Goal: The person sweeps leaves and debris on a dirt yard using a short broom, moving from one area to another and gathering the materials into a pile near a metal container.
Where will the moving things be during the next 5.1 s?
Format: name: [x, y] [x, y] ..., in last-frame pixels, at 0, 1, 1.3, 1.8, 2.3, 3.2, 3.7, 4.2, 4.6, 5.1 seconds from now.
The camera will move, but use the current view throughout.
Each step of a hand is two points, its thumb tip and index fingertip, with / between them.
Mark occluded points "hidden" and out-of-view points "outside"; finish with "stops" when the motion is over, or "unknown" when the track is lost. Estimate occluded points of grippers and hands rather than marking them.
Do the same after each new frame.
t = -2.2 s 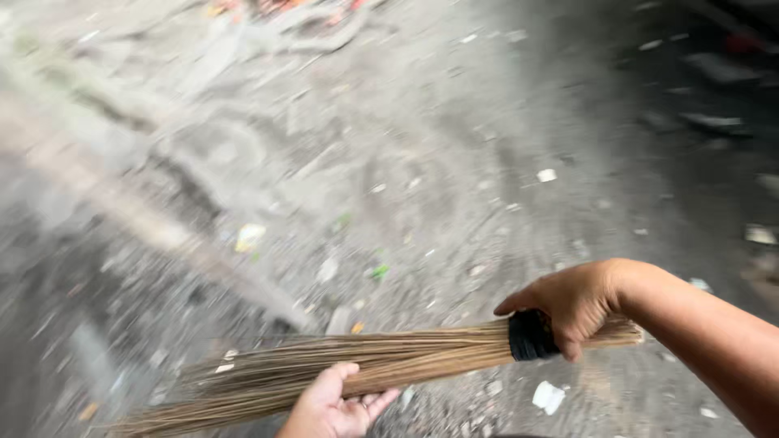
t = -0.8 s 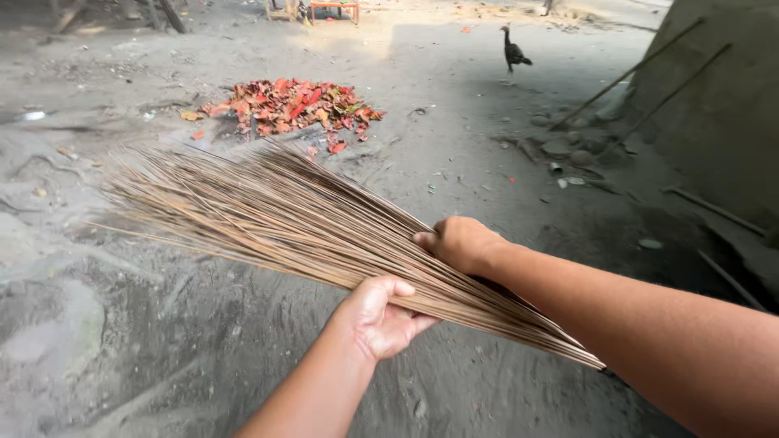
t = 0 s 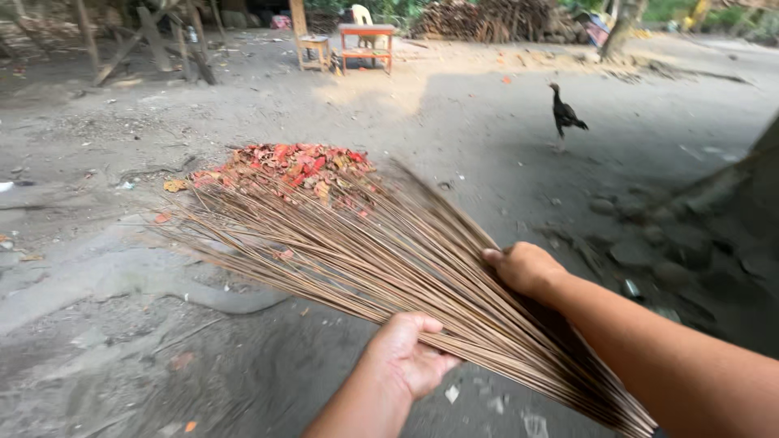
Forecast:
short stick broom with black binding: [408, 280] [395, 87] [395, 73] [374, 56] [352, 26] [314, 12] [295, 12] [276, 8] [271, 4] [265, 0]
left hand: [435, 319]/[446, 302] [414, 99]/[416, 103] [408, 82]/[410, 87] [382, 62]/[385, 68] [346, 30]/[350, 34] [308, 18]/[312, 20] [292, 17]/[295, 19] [272, 14]/[274, 17] [266, 9]/[270, 10] [264, 8]/[266, 10]
right hand: [482, 248]/[498, 269] [429, 81]/[439, 90] [425, 62]/[432, 72] [397, 49]/[403, 59] [386, 22]/[388, 37] [342, 11]/[339, 17] [320, 9]/[317, 14] [297, 5]/[295, 10] [289, 2]/[288, 6] [279, 3]/[279, 5]

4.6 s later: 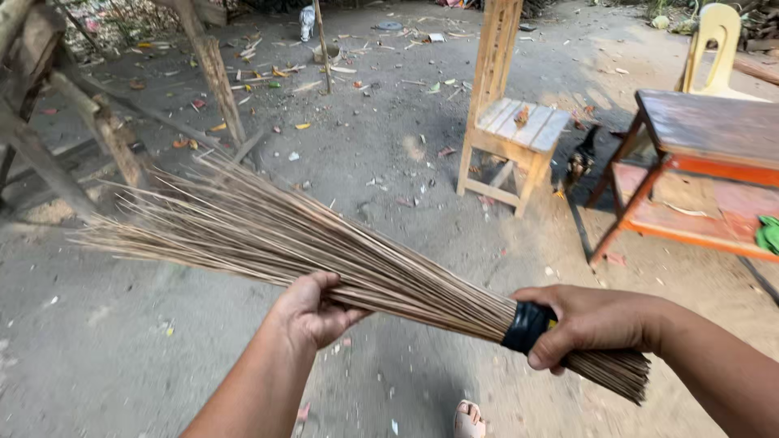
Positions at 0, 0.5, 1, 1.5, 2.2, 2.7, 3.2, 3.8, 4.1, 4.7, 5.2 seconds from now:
short stick broom with black binding: [365, 274] [385, 113] [370, 67] [338, 45] [280, 45] [251, 57] [219, 47] [182, 34] [175, 35] [142, 28] [103, 34]
left hand: [333, 276]/[359, 276] [374, 139]/[384, 141] [378, 83]/[386, 90] [344, 45]/[355, 50] [284, 41]/[290, 47] [250, 53]/[253, 54] [216, 44]/[220, 45] [186, 35]/[190, 34] [179, 31]/[181, 32] [144, 24]/[147, 30] [111, 30]/[114, 36]
right hand: [528, 363]/[502, 328] [447, 138]/[444, 141] [389, 73]/[392, 84] [345, 34]/[347, 51] [287, 26]/[287, 37] [265, 32]/[268, 41] [224, 19]/[229, 34] [194, 28]/[198, 36] [184, 24]/[188, 33] [153, 18]/[158, 28] [118, 20]/[123, 28]

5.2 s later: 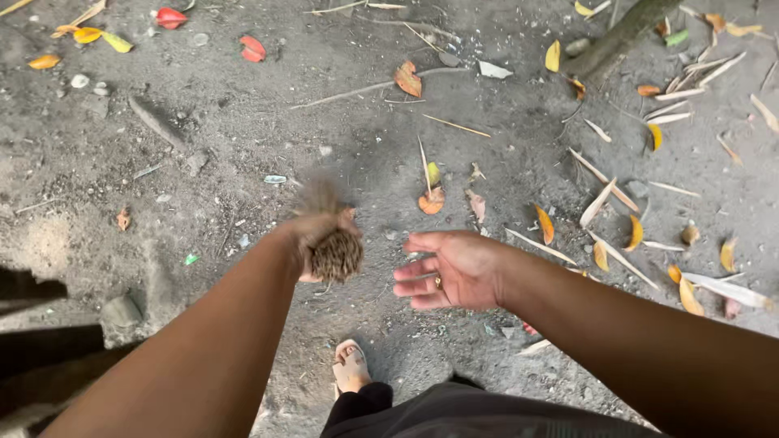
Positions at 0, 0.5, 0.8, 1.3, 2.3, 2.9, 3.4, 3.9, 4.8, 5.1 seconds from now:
short stick broom with black binding: [329, 234] [197, 109] [77, 146] outside outside outside outside outside outside outside
left hand: [364, 235]/[359, 244] [222, 121]/[227, 134] [106, 123]/[126, 144] outside outside outside outside outside outside outside
right hand: [415, 239]/[405, 254] [333, 107]/[327, 131] [258, 50]/[260, 76] outside outside outside outside outside outside outside

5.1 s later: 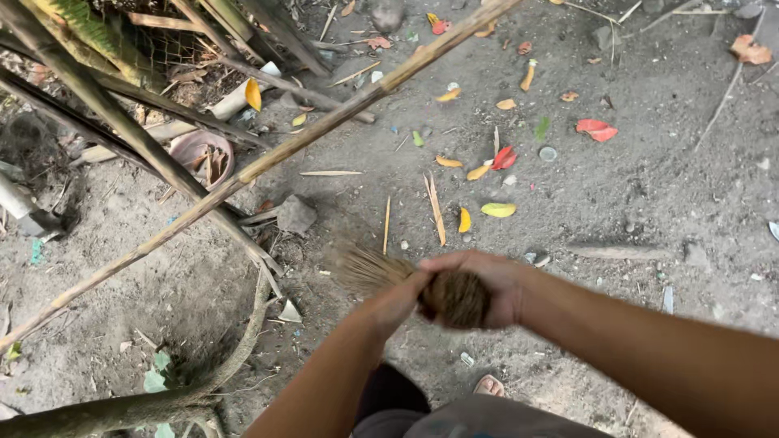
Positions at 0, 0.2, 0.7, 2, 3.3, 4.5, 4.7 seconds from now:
short stick broom with black binding: [411, 282] [460, 212] [533, 159] outside outside outside outside
left hand: [424, 267]/[434, 285] [460, 226]/[428, 230] [442, 144]/[439, 164] outside outside outside outside
right hand: [423, 257]/[412, 282] [498, 188]/[475, 204] [583, 140]/[551, 177] outside outside outside outside

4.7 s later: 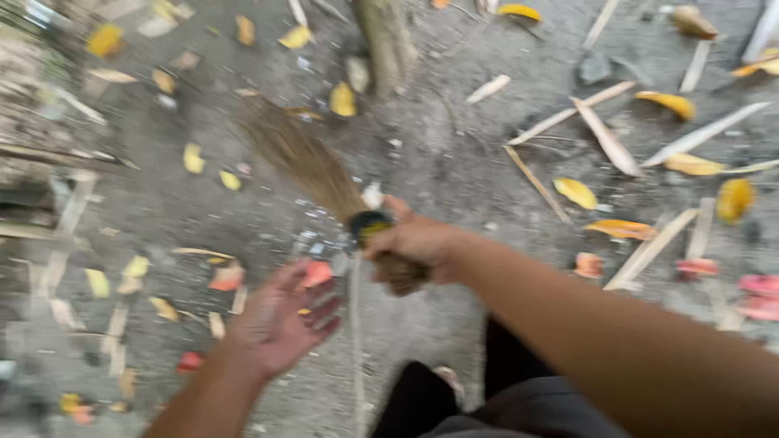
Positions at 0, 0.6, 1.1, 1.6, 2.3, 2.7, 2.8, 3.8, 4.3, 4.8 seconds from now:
short stick broom with black binding: [341, 198] [247, 257] [211, 283] outside outside outside outside outside outside outside
left hand: [301, 262]/[313, 270] [224, 293]/[251, 296] [205, 315]/[239, 311] outside outside outside outside outside outside unknown
right hand: [372, 251]/[391, 201] [312, 308]/[313, 267] [251, 332]/[289, 271] [79, 418]/[151, 355] [20, 410]/[74, 373] outside outside outside outside outside

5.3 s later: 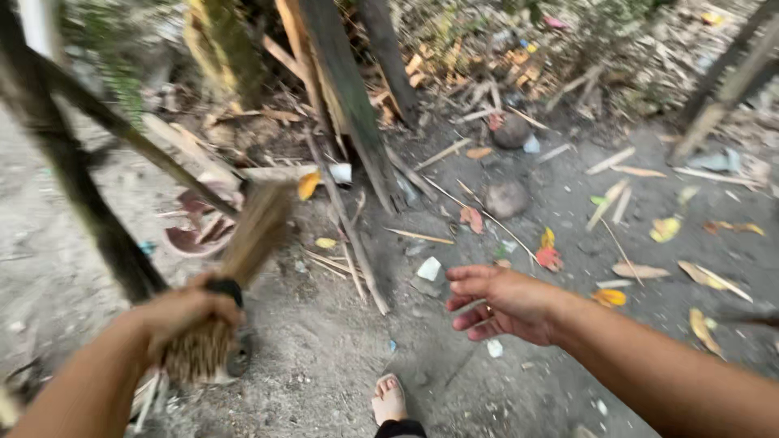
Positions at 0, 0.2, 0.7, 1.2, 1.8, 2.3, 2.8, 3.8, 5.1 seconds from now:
short stick broom with black binding: [237, 268] [242, 234] [308, 360] [328, 352] [346, 369] [504, 428] [579, 397] [521, 260] [740, 303]
broad yellow-orange leaf: [308, 185] [308, 185] [346, 267] [396, 320] [478, 315] [593, 340] [593, 340] [593, 291] [636, 224]
left hand: [236, 320]/[230, 287] [251, 270]/[254, 226] [285, 416]/[303, 351] [336, 398]/[343, 358] [363, 437]/[357, 383] [530, 417]/[529, 431] outside/[564, 417] [521, 239]/[511, 251] [559, 252]/[536, 263]
right hand: [457, 290]/[449, 280] [471, 314]/[465, 306] [471, 341]/[464, 332] [562, 423]/[547, 404] outside outside outside outside [748, 306]/[712, 309]

